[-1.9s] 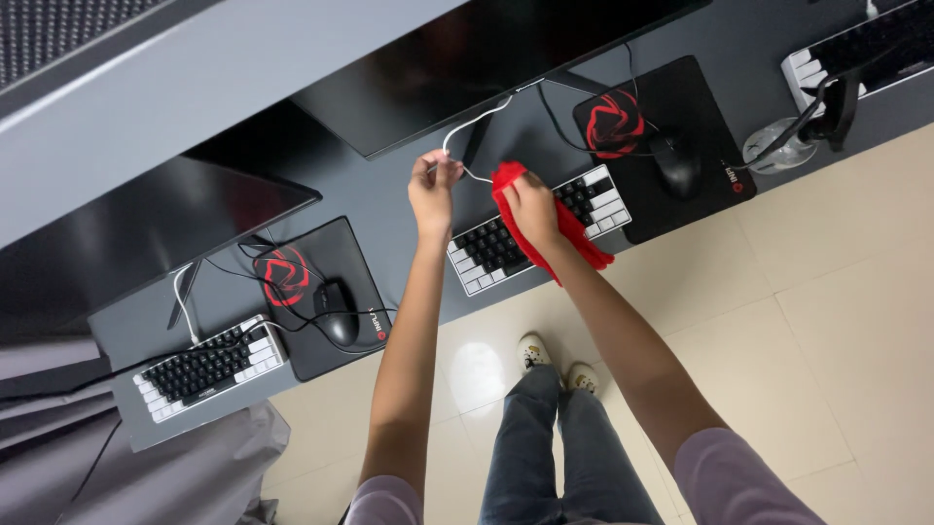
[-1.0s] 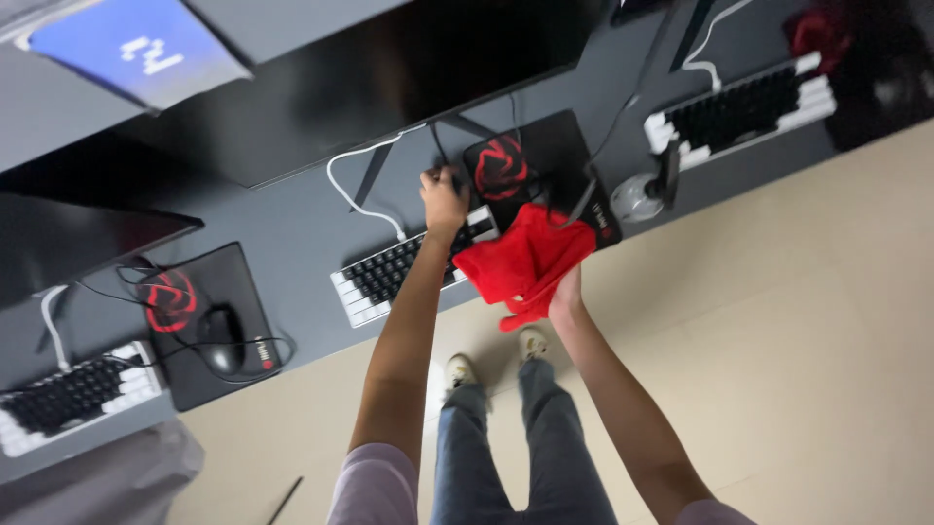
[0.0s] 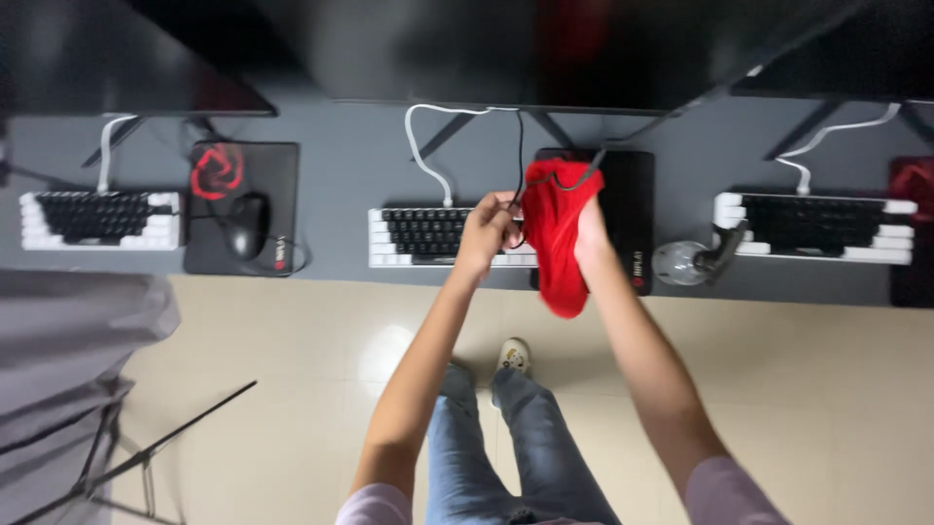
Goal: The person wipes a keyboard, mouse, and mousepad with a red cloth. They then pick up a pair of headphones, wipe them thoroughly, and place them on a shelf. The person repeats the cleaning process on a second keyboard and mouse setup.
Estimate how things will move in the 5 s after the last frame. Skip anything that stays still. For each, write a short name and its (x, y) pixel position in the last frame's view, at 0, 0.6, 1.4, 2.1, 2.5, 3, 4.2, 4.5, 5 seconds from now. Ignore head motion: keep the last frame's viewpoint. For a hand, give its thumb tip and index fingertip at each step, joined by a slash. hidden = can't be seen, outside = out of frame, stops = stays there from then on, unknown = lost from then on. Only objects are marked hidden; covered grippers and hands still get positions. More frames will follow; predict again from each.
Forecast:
red cloth: (559, 226) (550, 230) (513, 296) (528, 242) (538, 247) (513, 248) (539, 351) (526, 351) (579, 388)
black headphone cable: (528, 197) (529, 305) (531, 362) (501, 301) (514, 309) (528, 332) (588, 382) (507, 300) (618, 388)
left hand: (509, 209)/(517, 199) (520, 258)/(526, 244) (507, 194)/(505, 191) (510, 192)/(509, 192) (514, 193)/(512, 193) (479, 201)/(487, 199) (526, 270)/(531, 274) (433, 204)/(442, 211) (545, 336)/(538, 314)
right hand: (585, 170)/(540, 177) (531, 118)/(523, 117) (521, 270)/(512, 268) (516, 151)/(512, 153) (526, 122)/(523, 118) (511, 169)/(506, 168) (547, 294)/(527, 297) (539, 318)/(524, 326) (585, 317)/(568, 329)

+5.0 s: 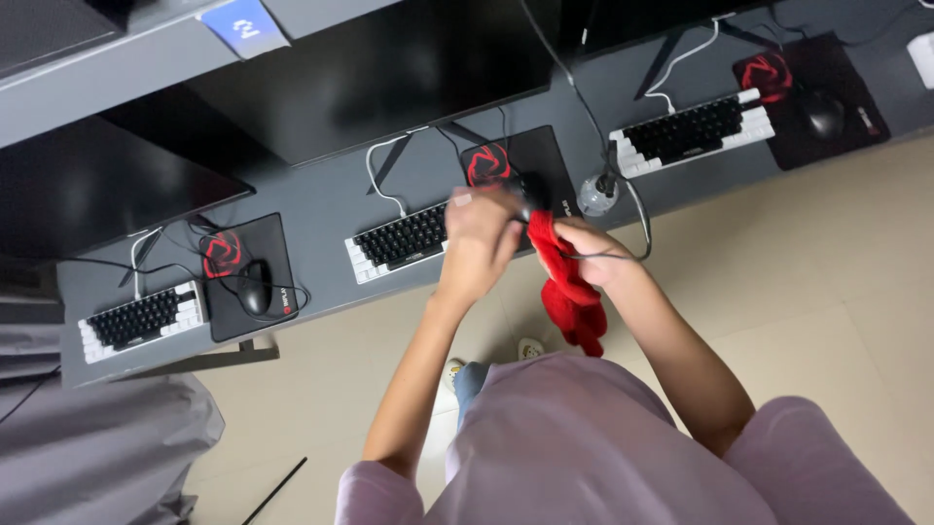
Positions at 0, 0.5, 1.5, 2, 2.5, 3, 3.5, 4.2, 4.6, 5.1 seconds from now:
red cloth: (566, 284) (560, 276) (558, 263) (570, 243) (557, 221) (545, 250) (541, 221) (536, 181) (508, 162) hidden
black headphone cable: (591, 257) (518, 216) (589, 216) (563, 202) (559, 206) (528, 194) (542, 203) (541, 202) (496, 162) (511, 80)
left hand: (511, 224)/(498, 204) (475, 209)/(468, 203) (545, 230)/(554, 205) (543, 229)/(539, 221) (532, 252)/(538, 243) (532, 256)/(531, 249) (529, 250)/(529, 242) (532, 264)/(528, 259) (509, 178)/(510, 173) (525, 168)/(536, 170)
right hand: (548, 221)/(539, 238) (569, 217)/(554, 237) (571, 213)/(549, 222) (592, 205)/(568, 191) (589, 186)/(560, 183) (539, 225)/(535, 223) (558, 212)/(548, 199) (556, 123)/(541, 113) (495, 106)/(481, 102) unknown

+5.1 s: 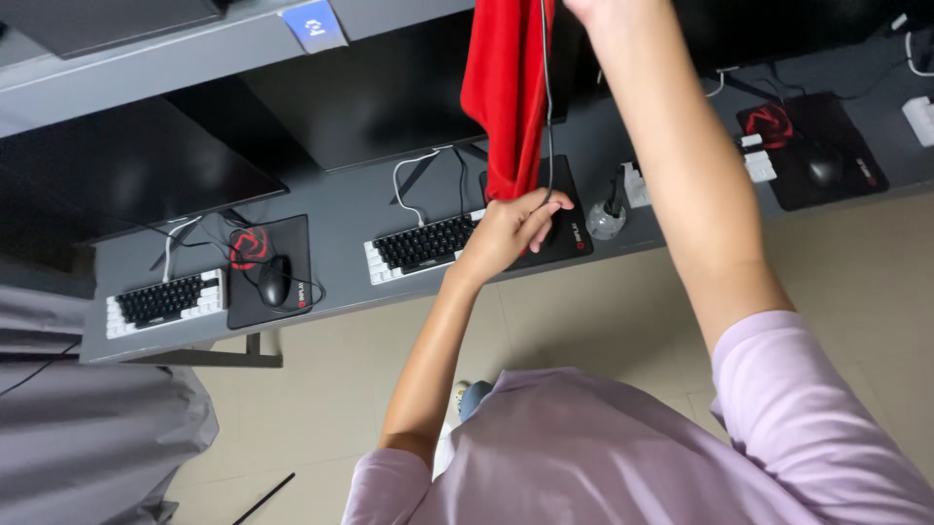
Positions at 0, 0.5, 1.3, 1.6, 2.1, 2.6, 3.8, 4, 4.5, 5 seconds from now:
red cloth: hidden hidden (570, 268) (581, 245) (537, 289) (523, 310) (482, 297) (503, 285) (492, 276) (561, 278)
black headphones: hidden hidden (518, 168) (492, 221) (478, 302) (448, 297) (440, 245) (466, 242) (473, 218) (509, 310)
black headphone cable: (550, 124) (540, 115) (604, 344) (450, 412) stops
left hand: (555, 204)/(565, 207) (527, 187)/(522, 160) (503, 162)/(511, 116) (493, 225)/(492, 183) (480, 319)/(495, 279) (451, 319)/(476, 288) (454, 234)/(471, 221) (477, 243)/(496, 227) (463, 233)/(501, 236) (519, 351)/(521, 318)

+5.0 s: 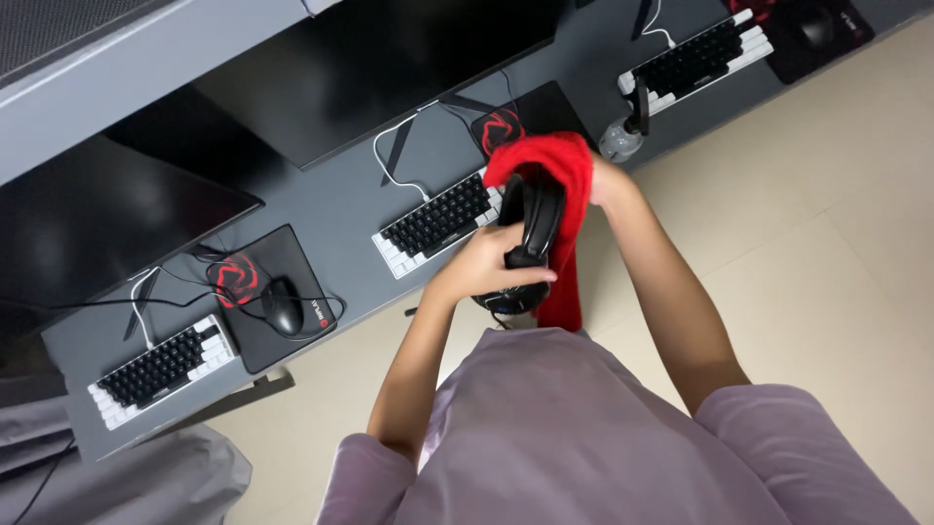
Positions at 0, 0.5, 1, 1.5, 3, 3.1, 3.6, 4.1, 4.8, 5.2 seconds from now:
red cloth: (563, 197) (587, 221) (600, 203) (542, 224) (535, 257) (515, 235) (521, 273) (535, 272) (538, 252) (576, 253)
black headphones: (525, 241) (520, 196) (534, 190) (470, 192) (562, 180) (543, 165) (575, 198) (588, 211) (564, 181) (537, 184)
left hand: (549, 278)/(540, 245) (492, 207)/(500, 168) (567, 231)/(552, 182) (491, 186)/(512, 161) (520, 216)/(497, 187) (496, 200)/(479, 176) (533, 239)/(522, 200) (531, 218)/(522, 190) (532, 187)/(513, 181) (489, 181)/(507, 188)
right hand: (530, 158)/(513, 153) (579, 190)/(543, 186) (604, 172)/(570, 194) (510, 259)/(515, 218) (519, 222)/(509, 222) (513, 243)/(506, 246) (543, 233)/(529, 228) (558, 219)/(536, 214) (526, 247)/(542, 243) (557, 206)/(557, 190)

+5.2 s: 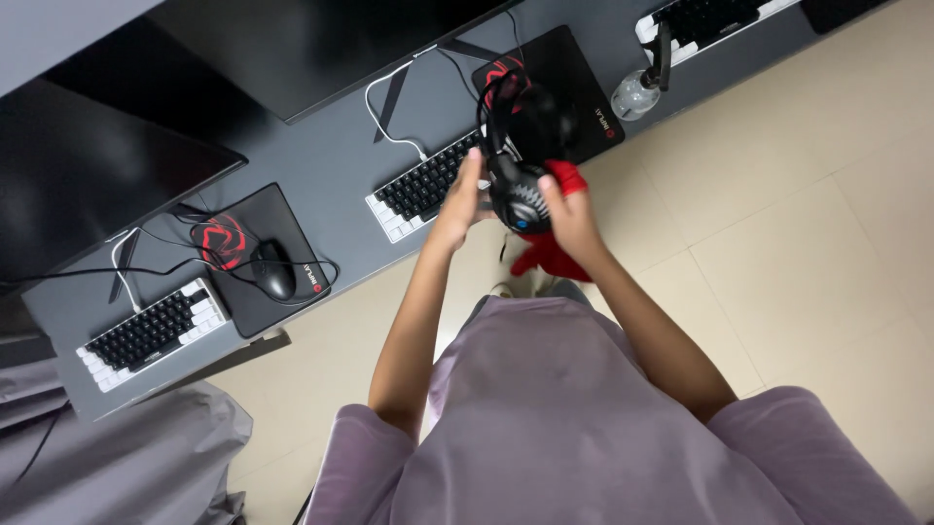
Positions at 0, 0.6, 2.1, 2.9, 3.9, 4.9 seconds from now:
red cloth: (558, 233) (543, 238) (523, 161) (539, 214) (550, 164) (544, 157)
black headphones: (522, 157) (526, 172) (590, 164) (609, 159) (565, 125) (517, 231)
left hand: (471, 151)/(492, 159) (481, 182)/(518, 180) (537, 190)/(505, 150) (541, 190)/(526, 142) (491, 150)/(497, 128) (532, 229)/(508, 204)
right hand: (541, 184)/(542, 165) (603, 152)/(578, 147) (547, 172)/(526, 165) (551, 216)/(545, 209) (512, 211)/(515, 178) (518, 205)/(516, 183)

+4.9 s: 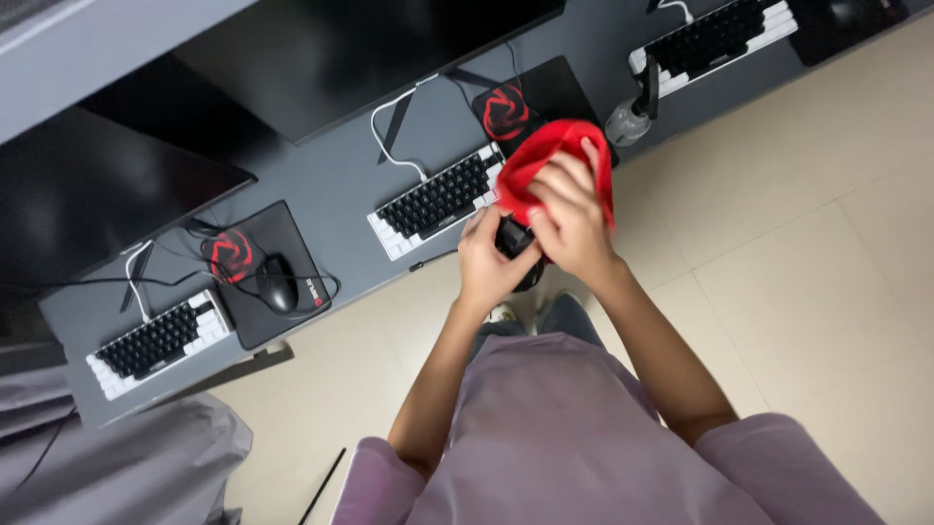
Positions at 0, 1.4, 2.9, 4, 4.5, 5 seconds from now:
red cloth: (552, 168) (540, 217) (527, 244) (546, 262) (558, 197) (516, 246)
black headphones: (525, 241) (536, 220) (514, 212) (554, 185) (534, 186) (474, 189)
left hand: (540, 238)/(517, 214) (530, 265)/(519, 214) (516, 231)/(501, 214) (539, 217)/(512, 167) (525, 223)/(496, 186) (458, 210)/(418, 182)
right hand: (527, 215)/(524, 193) (539, 255)/(530, 243) (553, 180)/(530, 175) (602, 190)/(557, 172) (624, 144)/(567, 133) (538, 200)/(512, 192)

